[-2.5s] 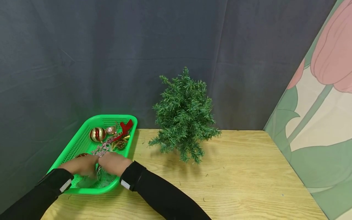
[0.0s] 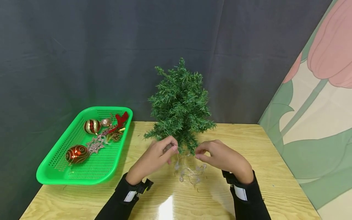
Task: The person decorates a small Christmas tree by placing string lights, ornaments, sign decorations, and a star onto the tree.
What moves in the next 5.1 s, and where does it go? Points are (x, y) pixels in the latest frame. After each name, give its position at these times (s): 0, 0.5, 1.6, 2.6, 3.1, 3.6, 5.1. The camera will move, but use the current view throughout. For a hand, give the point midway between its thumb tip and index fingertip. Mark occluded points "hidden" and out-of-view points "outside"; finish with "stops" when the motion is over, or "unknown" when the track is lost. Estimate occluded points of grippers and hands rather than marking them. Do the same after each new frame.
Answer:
clear string lights with battery box: (188, 170) (188, 166) (189, 176) (193, 180) (194, 180) (196, 177) (185, 170)
left hand: (182, 149) (173, 142) (153, 132) (168, 138) (168, 135) unknown
right hand: (198, 156) (195, 160) (188, 153) (211, 129) (217, 127) (215, 131) (220, 119)

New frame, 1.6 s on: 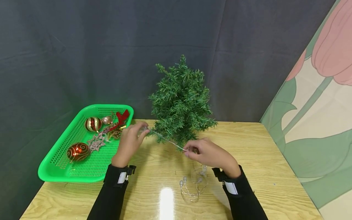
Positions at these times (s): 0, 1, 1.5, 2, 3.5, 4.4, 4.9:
clear string lights with battery box: (190, 174) (194, 178) (195, 178) (197, 176) (186, 168) (180, 169) (171, 153)
left hand: (154, 130) (169, 137) (169, 133) unknown
right hand: (188, 152) (212, 128) (218, 125) (217, 130) (222, 118) (203, 133) (213, 130)

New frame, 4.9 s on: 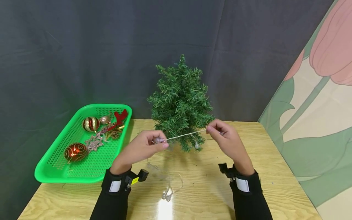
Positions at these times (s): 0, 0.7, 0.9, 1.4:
clear string lights with battery box: (169, 153) (178, 113) (182, 102) (184, 71)
left hand: (170, 147) (141, 126) (144, 111) (150, 51)
right hand: (212, 129) (231, 102) (236, 93) (230, 82)

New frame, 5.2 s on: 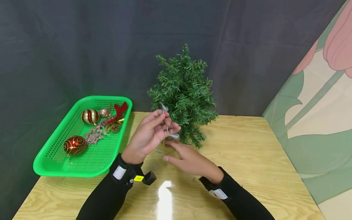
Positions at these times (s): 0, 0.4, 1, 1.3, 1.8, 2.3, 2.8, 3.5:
clear string lights with battery box: (168, 132) (172, 139) (196, 145) (206, 139) (211, 139) (188, 126) (182, 90) (192, 66)
left hand: (170, 115) (172, 122) (185, 173) (177, 187) (147, 184) (123, 152) (116, 92) (146, 13)
right hand: (167, 150) (179, 159) (206, 138) (214, 124) (227, 117) (228, 107) (224, 93) (223, 88)

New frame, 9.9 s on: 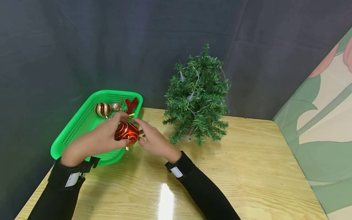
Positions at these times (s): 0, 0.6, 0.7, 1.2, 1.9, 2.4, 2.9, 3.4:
red ball ornament with gold swirls: (127, 133) (141, 129) (143, 129) (159, 138) (194, 140) (193, 119) (195, 109) (190, 109)
left hand: (133, 127) (148, 128) (149, 127) (160, 138) (192, 125) (194, 105) (188, 87) (188, 89)
right hand: (139, 127) (156, 135) (159, 134) (175, 136) (192, 116) (194, 100) (197, 84) (196, 85)

